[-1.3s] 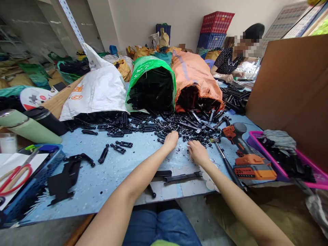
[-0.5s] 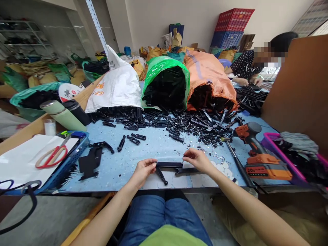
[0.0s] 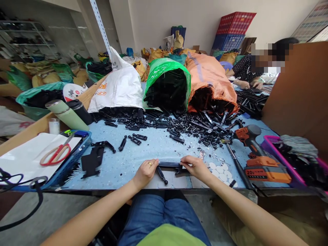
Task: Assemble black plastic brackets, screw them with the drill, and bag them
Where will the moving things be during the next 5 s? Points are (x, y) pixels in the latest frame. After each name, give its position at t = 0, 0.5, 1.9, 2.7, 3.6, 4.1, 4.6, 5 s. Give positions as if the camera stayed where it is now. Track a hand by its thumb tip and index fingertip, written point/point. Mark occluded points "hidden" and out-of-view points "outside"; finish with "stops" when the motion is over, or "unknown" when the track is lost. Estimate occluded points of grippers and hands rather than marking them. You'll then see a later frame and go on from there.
black plastic channel bracket: (168, 165) (169, 164) (174, 167) (158, 145) (156, 139) stops
black plastic channel bracket: hidden hidden hidden hidden (181, 164) (176, 163) (173, 167) (174, 166)
left hand: (157, 165)/(162, 161) (157, 168)/(161, 161) (177, 170)/(172, 165) (166, 148)/(162, 138) (146, 163)/(151, 159) (162, 157)/(162, 153) (163, 159)/(165, 151) (162, 160)/(163, 150)
right hand: (182, 163)/(182, 164) (184, 169)/(179, 166) (189, 174)/(196, 171) (173, 113)/(176, 112) (184, 169)/(182, 159) (172, 154)/(169, 149) (171, 159)/(167, 150) (171, 155)/(168, 146)

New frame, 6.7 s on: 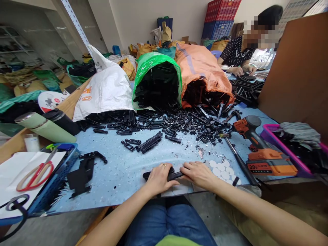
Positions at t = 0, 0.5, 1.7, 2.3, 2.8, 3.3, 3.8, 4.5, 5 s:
black plastic channel bracket: (158, 174) (172, 168) (166, 165) (166, 170) (166, 170) (167, 171) (168, 172) (171, 210) (152, 158)
short black ball-end link: hidden (162, 184) (159, 177) (159, 184) (160, 184) hidden hidden hidden hidden
long black forked arm: (178, 175) (178, 164) (172, 185) (172, 185) (172, 185) (178, 183) (180, 181) hidden hidden
left hand: (179, 181)/(174, 167) (188, 133)/(190, 134) (152, 169)/(157, 163) (151, 174)/(155, 167) (152, 174)/(156, 167) (179, 180)/(175, 167) (180, 181)/(174, 168) (151, 215)/(166, 195) (157, 160)/(158, 154)
right hand: (182, 177)/(184, 173) (188, 171)/(188, 166) (198, 144)/(196, 143) (182, 166)/(179, 166) (181, 170)/(177, 168) (184, 178)/(180, 166) (186, 179)/(178, 170) (173, 182)/(158, 173) (154, 141)/(153, 134)

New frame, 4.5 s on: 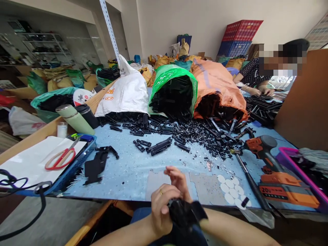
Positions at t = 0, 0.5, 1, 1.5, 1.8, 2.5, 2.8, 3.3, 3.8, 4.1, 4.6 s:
black plastic channel bracket: (180, 212) (159, 160) (163, 150) stops
black plastic channel bracket: hidden hidden hidden (179, 170) (171, 177) (172, 174) (175, 179) (177, 182) (169, 175) (168, 177) (168, 180)
short black ball-end link: hidden (139, 145) (139, 145) (132, 153) (150, 169) (159, 172) (164, 170) (164, 184) (163, 196) hidden hidden
long black forked arm: hidden hidden hidden hidden hidden hidden hidden hidden (203, 151) (191, 185) (188, 188)
left hand: (166, 209)/(178, 196) (166, 164)/(168, 158) (141, 143)/(136, 147) (137, 155)/(135, 151) (151, 170)/(153, 163) (162, 174)/(165, 165) (165, 173)/(168, 163) (172, 180)/(183, 176) (168, 176)/(175, 170) (179, 179)/(182, 172) (188, 196)/(183, 175)
right hand: (185, 185)/(171, 174) (165, 145)/(164, 139) (180, 114)/(182, 115) (186, 176)/(184, 169) (173, 185)/(167, 176) (171, 177)/(165, 165) (173, 179)/(169, 165) (209, 135)/(209, 130) (202, 148)/(202, 145) (200, 188)/(197, 182) (193, 192)/(198, 188)

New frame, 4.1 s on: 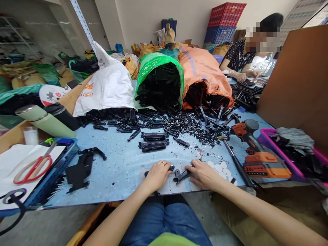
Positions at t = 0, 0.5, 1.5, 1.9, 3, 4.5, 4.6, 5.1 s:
black plastic channel bracket: (159, 171) (159, 174) (166, 166) stops
short black ball-end link: hidden hidden (157, 179) (157, 179) (156, 183) (162, 188) (160, 185) (158, 184)
left hand: (170, 172)/(173, 164) (180, 187)/(174, 167) (172, 138)/(172, 134) (177, 124)/(175, 122) (152, 165)/(155, 161) (175, 171)/(174, 166) (176, 172)/(173, 168) (176, 170)/(171, 169)
right hand: (191, 178)/(188, 172) (185, 182)/(189, 177) (188, 175)/(191, 170) (190, 160)/(190, 155) (181, 166)/(177, 167) (185, 179)/(182, 166) (184, 178)/(183, 168) (185, 176)/(186, 167)

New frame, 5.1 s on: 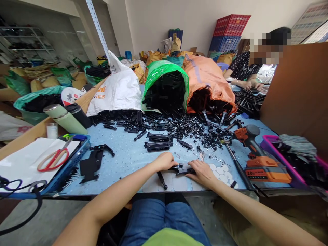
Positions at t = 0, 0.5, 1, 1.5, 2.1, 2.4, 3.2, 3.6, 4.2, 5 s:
black plastic channel bracket: (171, 166) (178, 191) (162, 163) (157, 150) stops
black plastic channel bracket: hidden hidden hidden hidden (174, 160) (177, 159) (172, 169) (167, 168) (165, 169) (164, 170)
short black ball-end link: (140, 135) (140, 135) (140, 135) (147, 143) (160, 156) (164, 157) (165, 175) (165, 182) (166, 183) hidden
long black forked arm: (186, 172) (193, 193) hidden hidden hidden hidden hidden hidden hidden hidden
long black forked arm: hidden hidden hidden hidden hidden hidden hidden (206, 116) (186, 174) (186, 167)
left hand: (179, 169)/(175, 167) (171, 172)/(172, 182) (172, 165)/(169, 153) (143, 131)/(143, 130) (164, 156)/(164, 146) (165, 159)/(166, 150) (166, 168)/(176, 162) (169, 168)/(171, 157) (175, 171)/(178, 165) (183, 183)/(178, 164)
right hand: (187, 175)/(189, 166) (194, 182)/(192, 186) (169, 129)/(170, 126) (172, 113)/(174, 109) (175, 157)/(171, 149) (177, 162)/(172, 152) (202, 128)/(203, 124) (206, 122)/(208, 117) (189, 181)/(189, 175) (187, 177)/(190, 174)

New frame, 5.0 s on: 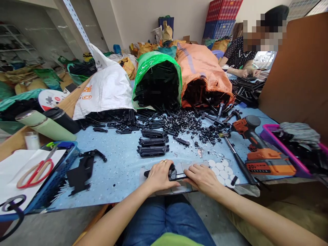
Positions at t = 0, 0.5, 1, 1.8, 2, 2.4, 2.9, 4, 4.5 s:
black plastic channel bracket: (159, 173) (158, 173) (174, 171) (169, 171) (170, 172) (171, 172) (172, 175) (152, 156) (152, 157)
long black forked arm: (180, 176) (180, 174) (193, 177) (185, 191) (185, 191) (185, 191) (179, 192) hidden hidden
left hand: (180, 187)/(174, 166) (177, 180)/(173, 167) (197, 147)/(201, 144) (155, 169)/(156, 169) (158, 170)/(159, 170) (162, 174)/(163, 169) (181, 184)/(177, 167) (159, 157)/(157, 149) (124, 136)/(124, 133)
right hand: (185, 180)/(188, 175) (183, 176)/(185, 172) (196, 178)/(195, 171) (191, 150)/(190, 150) (186, 165)/(185, 165) (187, 173)/(182, 167) (189, 181)/(182, 170) (164, 112)/(168, 112) (180, 144)/(180, 140)

